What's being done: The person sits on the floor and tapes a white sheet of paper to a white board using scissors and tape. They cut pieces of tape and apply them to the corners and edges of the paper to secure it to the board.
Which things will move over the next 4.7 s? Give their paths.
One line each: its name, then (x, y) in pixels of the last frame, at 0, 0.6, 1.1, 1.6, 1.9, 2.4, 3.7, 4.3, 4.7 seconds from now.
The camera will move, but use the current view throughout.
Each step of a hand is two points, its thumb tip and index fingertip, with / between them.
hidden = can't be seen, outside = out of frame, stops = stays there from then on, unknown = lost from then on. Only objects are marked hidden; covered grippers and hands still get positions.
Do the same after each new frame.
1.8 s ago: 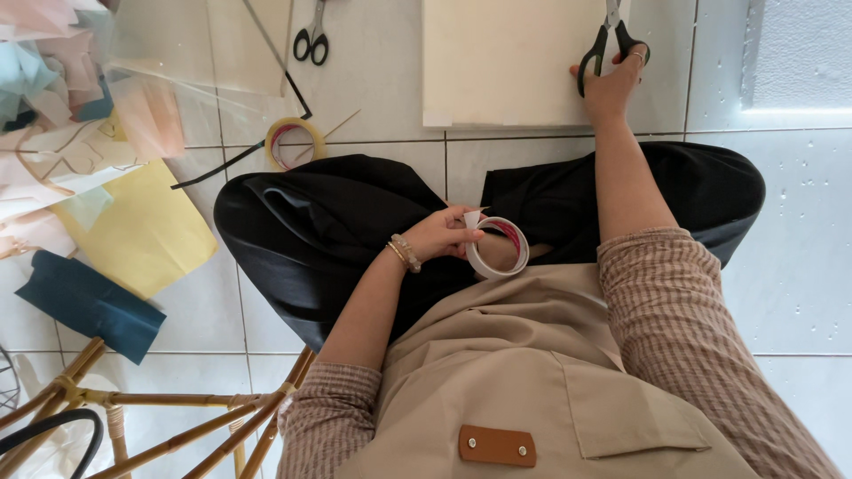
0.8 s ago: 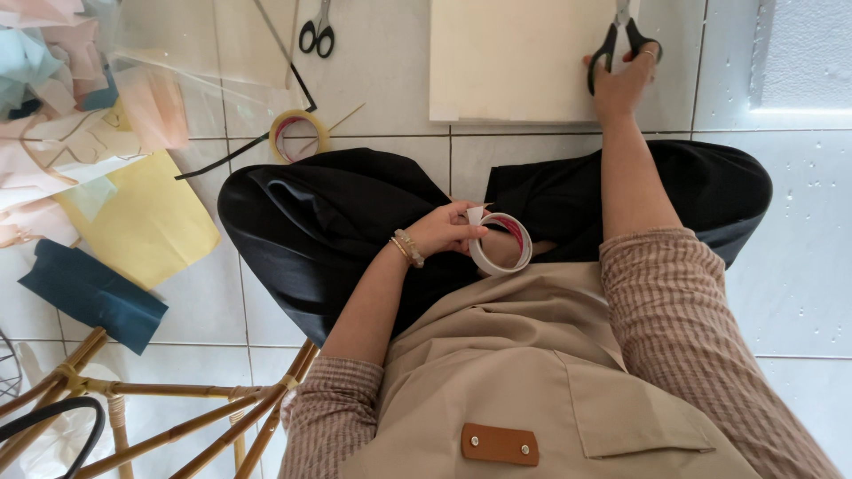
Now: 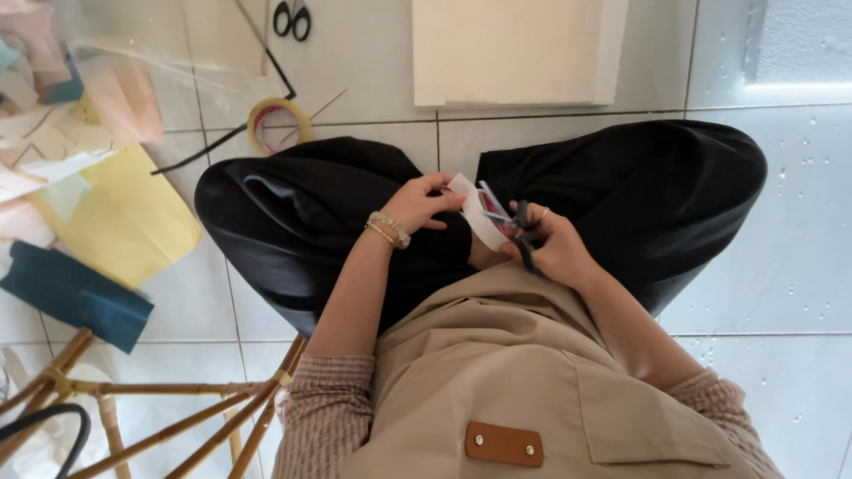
large scissors with black and green handles: (510, 226) (533, 202) (616, 188) (590, 178) (591, 183) (611, 179) (592, 209) (678, 136) (705, 49)
white tape roll: (489, 218) (515, 244) (526, 241) (527, 241) (528, 239) (525, 242) (521, 246) (524, 242) (527, 235)
small piece of white tape: hidden hidden hidden hidden (512, 148) (509, 146) (515, 160) (478, 159) (492, 160)
left hand: (466, 196)/(461, 186) (514, 227)/(497, 161) (526, 224)/(516, 162) (530, 223)/(523, 168) (548, 213)/(515, 144) (538, 223)/(501, 143) (537, 234)/(506, 153) (542, 243)/(468, 159) (546, 252)/(486, 159)
right hand: (497, 251)/(514, 233) (520, 242)/(537, 234) (638, 224)/(683, 202) (621, 194)/(647, 191) (621, 199)/(650, 196) (635, 213)/(662, 186) (621, 240)/(649, 218) (660, 162)/(703, 136) (689, 92)/(725, 78)

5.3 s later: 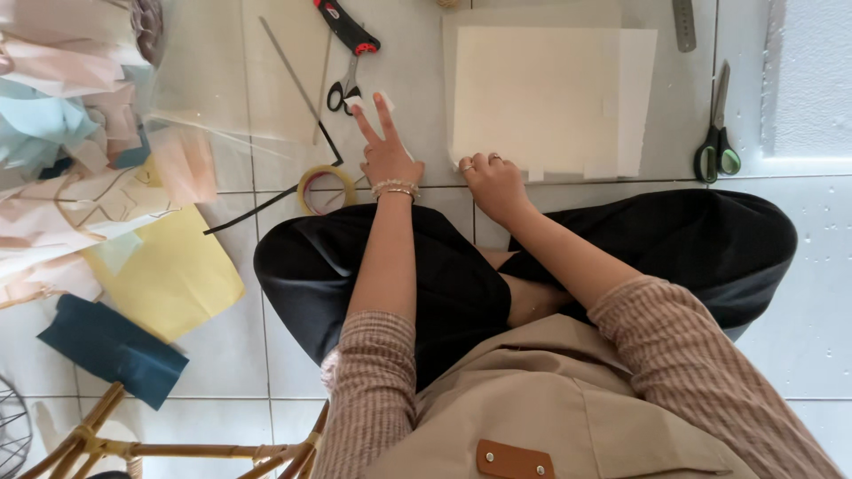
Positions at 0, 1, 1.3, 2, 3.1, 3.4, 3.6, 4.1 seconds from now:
translucent off-white paper sheet: (532, 93) (549, 95) (541, 100) (536, 115) stops
small piece of white tape: (386, 101) (427, 101) stops
left hand: (421, 163)/(375, 95) (465, 130)/(414, 92) (456, 135)/(411, 91) stops
right hand: (487, 167)/(470, 161) (616, 158)/(633, 154) (608, 155)/(624, 156) (616, 148)/(617, 153) (609, 157)/(616, 160) stops

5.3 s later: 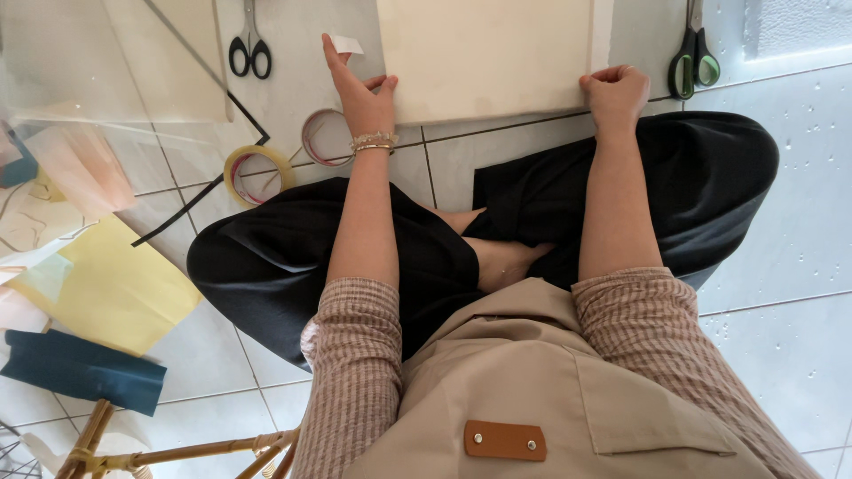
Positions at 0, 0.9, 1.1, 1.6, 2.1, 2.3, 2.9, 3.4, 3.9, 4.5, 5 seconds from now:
translucent off-white paper sheet: (486, 57) (484, 53) (485, 51) (491, 23) (491, 23) (491, 23) (540, 58) (444, 23) (446, 36) outside (488, 18)
small piece of white tape: (346, 44) (345, 43) (345, 36) (418, 23) (526, 58) (617, 18) outside outside (571, 1) outside outside
small piece of white tape: hidden hidden hidden (385, 26) hidden hidden hidden (275, 10) hidden hidden (543, 117)
left hand: (391, 78)/(324, 37) (390, 80)/(326, 36) (393, 77)/(327, 30) (440, 72)/(376, 16) (488, 99)/(459, 45) (496, 132)/(506, 73) (485, 104)/(492, 74) (322, 23)/(265, 16) (344, 32)/(294, 4) (501, 2)/outside (521, 113)/(551, 107)
right hand: (584, 80)/(591, 82) (584, 83)/(589, 83) (585, 80)/(590, 83) (558, 60)/(566, 55) (543, 63)/(551, 62) (626, 39)/(635, 34) outside outside outside outside outside

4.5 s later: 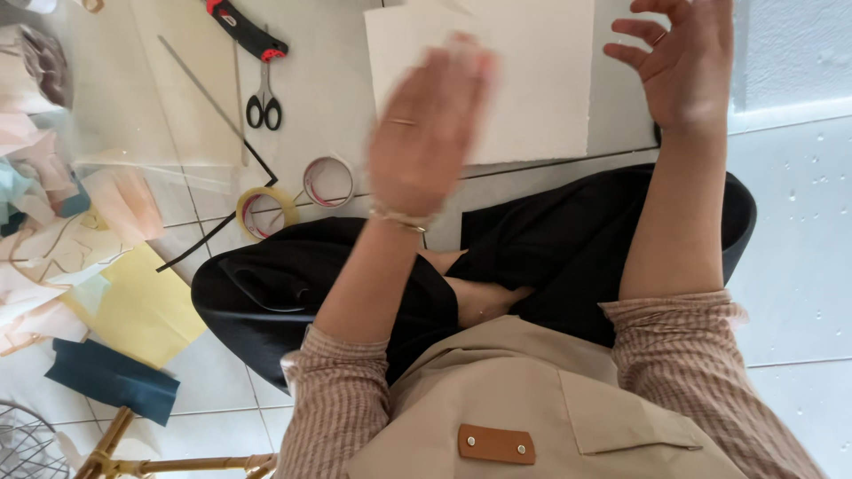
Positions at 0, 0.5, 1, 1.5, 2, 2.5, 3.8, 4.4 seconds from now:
translucent off-white paper sheet: (459, 47) (464, 77) (470, 81) (479, 89) (485, 100) (486, 106) (482, 106) (477, 96)
small piece of white tape: (582, 33) (623, 4) hidden hidden hidden hidden hidden hidden
left hand: (444, 77)/(461, 60) (498, 160)/(522, 156) (391, 109)/(322, 73) (389, 84)/(345, 61) (394, 94)/(346, 63) (393, 91)/(349, 66) (393, 92)/(346, 65) (395, 92)/(342, 56)
right hand: outside (576, 60)/(621, 26) (566, 73)/(600, 31) (572, 83)/(602, 40) (589, 81)/(635, 22) (588, 81)/(644, 26) (584, 89)/(645, 29) (572, 83)/(599, 34)

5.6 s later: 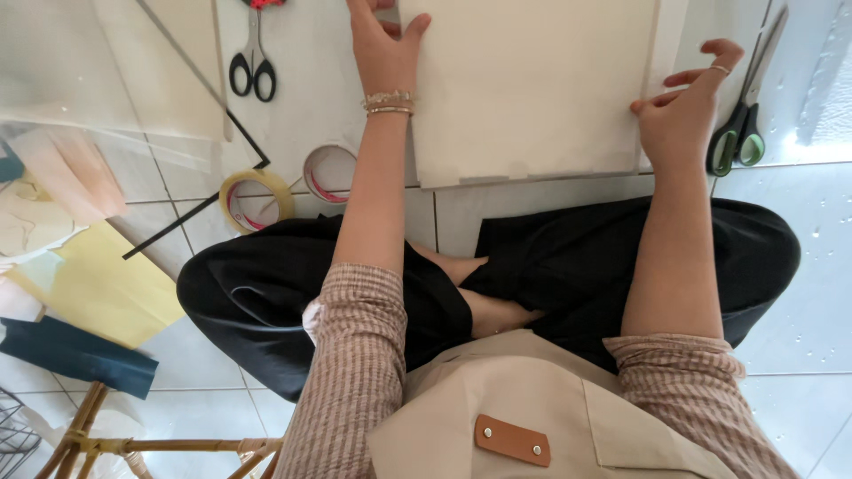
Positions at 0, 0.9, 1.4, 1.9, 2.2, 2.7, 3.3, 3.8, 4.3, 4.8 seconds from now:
translucent off-white paper sheet: (530, 82) (547, 124) (497, 114) stops
small piece of white tape: hidden hidden (570, 146) (561, 151) (560, 146) (555, 133) (562, 111) (559, 103) stops
small piece of white tape: hidden (606, 186) (547, 184) (518, 127) (528, 108) (524, 90) (524, 63) stops
left hand: (424, 14)/outside (584, 165)/(612, 202) (546, 183)/(554, 166) (536, 157)/(518, 124) (552, 143)/(527, 105) (546, 131)/(522, 86) (551, 104)/(519, 58) (546, 98)/(513, 55) (545, 99)/(516, 52) (545, 100)/(520, 50)
right hand: (646, 106)/(695, 55) outside (595, 135)/(588, 137) (579, 130)/(578, 140) (578, 125)/(578, 133) (571, 111)/(570, 111) (590, 86)/(596, 92) (586, 77)/(598, 82) stops

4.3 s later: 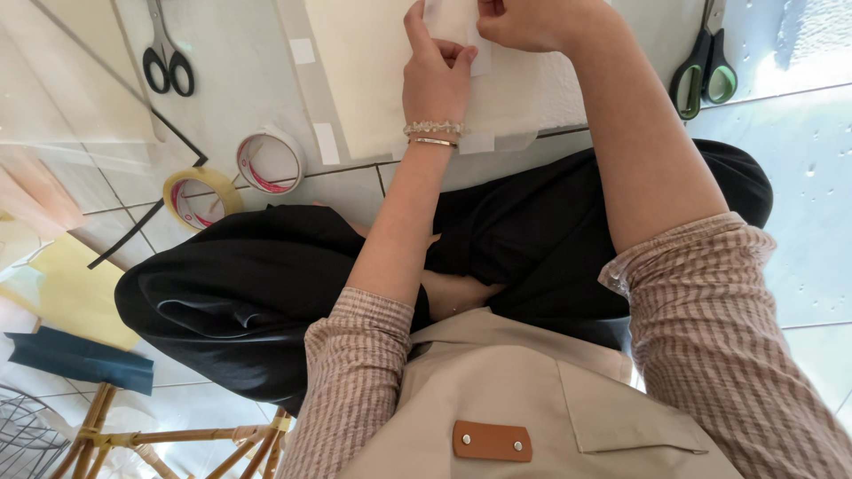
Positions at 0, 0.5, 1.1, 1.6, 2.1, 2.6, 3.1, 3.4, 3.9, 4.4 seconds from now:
translucent off-white paper sheet: (413, 72) (413, 72) (413, 72) (413, 72) (413, 72) (413, 72) (433, 92) (521, 59) (472, 15) (422, 6)
small piece of white tape: (481, 56) (480, 58) (477, 58) (477, 57) (475, 73) (488, 96) (505, 125) hidden hidden hidden
small piece of white tape: (431, 9) (436, 8) hidden hidden (448, 43) (470, 84) (529, 3) outside outside hidden
left hand: (467, 54)/(426, 4) (469, 55)/(430, 1) (468, 57)/outside (475, 59)/outside (475, 113)/(444, 37) (460, 137)/(452, 64) (480, 179)/(485, 176) (273, 114)/(265, 93) (321, 15)/(320, 11) outside
right hand: (497, 26)/(506, 29) (500, 27)/(508, 29) (498, 28)/(511, 25) (474, 28)/(510, 25) (501, 27)/(503, 39) (487, 72)/(495, 76) outside outside outside outside

